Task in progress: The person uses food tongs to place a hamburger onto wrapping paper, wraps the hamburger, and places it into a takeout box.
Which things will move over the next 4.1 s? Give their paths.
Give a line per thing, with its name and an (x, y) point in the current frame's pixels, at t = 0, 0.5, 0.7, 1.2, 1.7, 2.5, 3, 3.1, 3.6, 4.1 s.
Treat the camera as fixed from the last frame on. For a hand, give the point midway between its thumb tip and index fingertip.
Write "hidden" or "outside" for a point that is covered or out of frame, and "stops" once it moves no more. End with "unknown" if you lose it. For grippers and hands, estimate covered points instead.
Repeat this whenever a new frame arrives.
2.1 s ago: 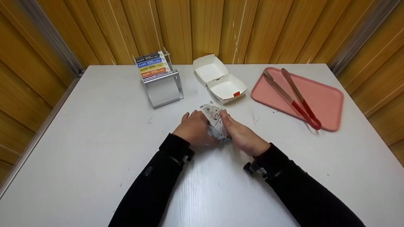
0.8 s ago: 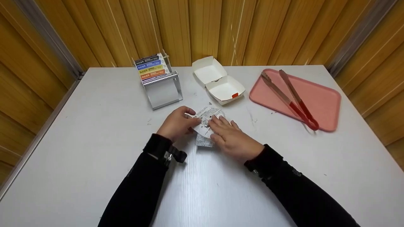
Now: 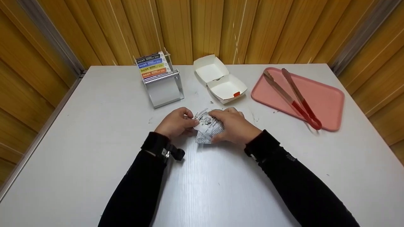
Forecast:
left hand: (199, 124) (199, 124) (204, 121) (216, 131) (218, 130) (154, 96) (154, 97) (155, 97) (162, 101) (160, 104)

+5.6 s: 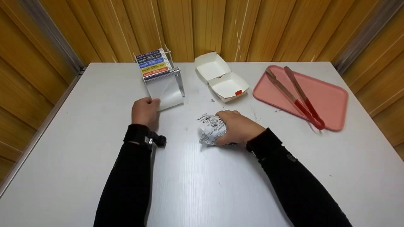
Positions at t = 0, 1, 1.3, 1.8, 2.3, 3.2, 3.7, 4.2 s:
dark blue sticker label: (157, 75) (157, 75) (157, 75) (158, 75) (159, 74) (162, 75) (201, 90) (204, 113)
left hand: (159, 106) (159, 109) (160, 109) (146, 82) (146, 78) (156, 73) (189, 87) (197, 109)

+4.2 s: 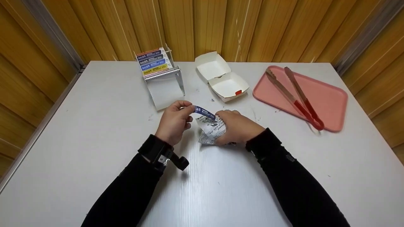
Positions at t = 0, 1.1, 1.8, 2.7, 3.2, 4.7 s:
dark blue sticker label: (204, 112) (200, 117) (199, 120) (203, 116) stops
left hand: (197, 108) (190, 113) (190, 115) (193, 113) (195, 114) (203, 115)

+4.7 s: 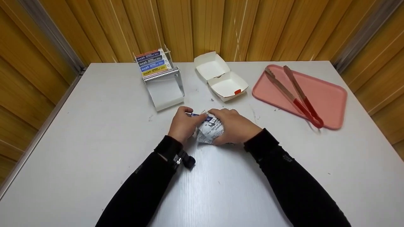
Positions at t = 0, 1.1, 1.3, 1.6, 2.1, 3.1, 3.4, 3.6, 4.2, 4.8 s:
hamburger wrapped in printed paper: (211, 127) (214, 126) (213, 126) (213, 126) (214, 126) (213, 126) (213, 126) (213, 126) (214, 126) (226, 127)
dark blue sticker label: (201, 117) (208, 118) (208, 117) (208, 117) (210, 116) (209, 116) (208, 116) (209, 117) (210, 116) (221, 117)
left hand: (203, 115) (216, 118) (215, 118) (214, 119) (209, 122) (206, 122) (206, 124) (203, 123) (212, 119) (221, 101)
right hand: (214, 130) (215, 129) (215, 128) (214, 129) (218, 129) (218, 128) (218, 128) (218, 128) (218, 130) (231, 132)

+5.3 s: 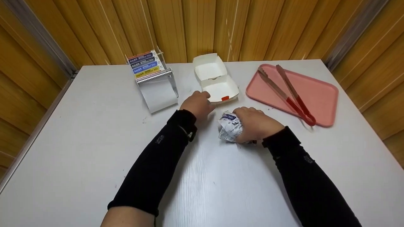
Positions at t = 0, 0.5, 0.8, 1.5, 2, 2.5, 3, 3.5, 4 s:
hamburger wrapped in printed paper: (233, 127) (242, 128) (242, 128) (252, 124) (262, 121) (262, 121) (268, 120) (272, 121) (270, 112)
clamshell takeout box: (215, 79) (214, 87) (213, 88) (219, 94) (229, 90) (217, 93) (223, 96) (226, 102) (221, 101)
dark blue sticker label: (229, 117) (237, 116) (237, 116) (249, 112) (260, 109) (261, 109) (268, 109) (274, 109) (271, 100)
left hand: (215, 105) (206, 113) (206, 114) (206, 116) (221, 114) (209, 115) (236, 111) (225, 120) (214, 128)
right hand: (237, 131) (245, 131) (245, 131) (255, 128) (266, 125) (266, 124) (273, 125) (278, 125) (273, 114)

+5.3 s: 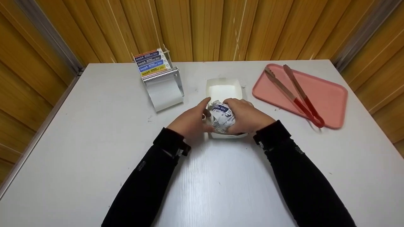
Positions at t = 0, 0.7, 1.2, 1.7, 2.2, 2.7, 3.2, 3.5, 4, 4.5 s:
left hand: (216, 116) (219, 122) (222, 117) (228, 124) (227, 124) (226, 123) (214, 117) (217, 113) (218, 114) (220, 115)
right hand: (227, 121) (228, 123) (232, 121) (236, 103) (247, 93) (239, 95) (240, 104) (237, 108) (233, 116) (234, 117)

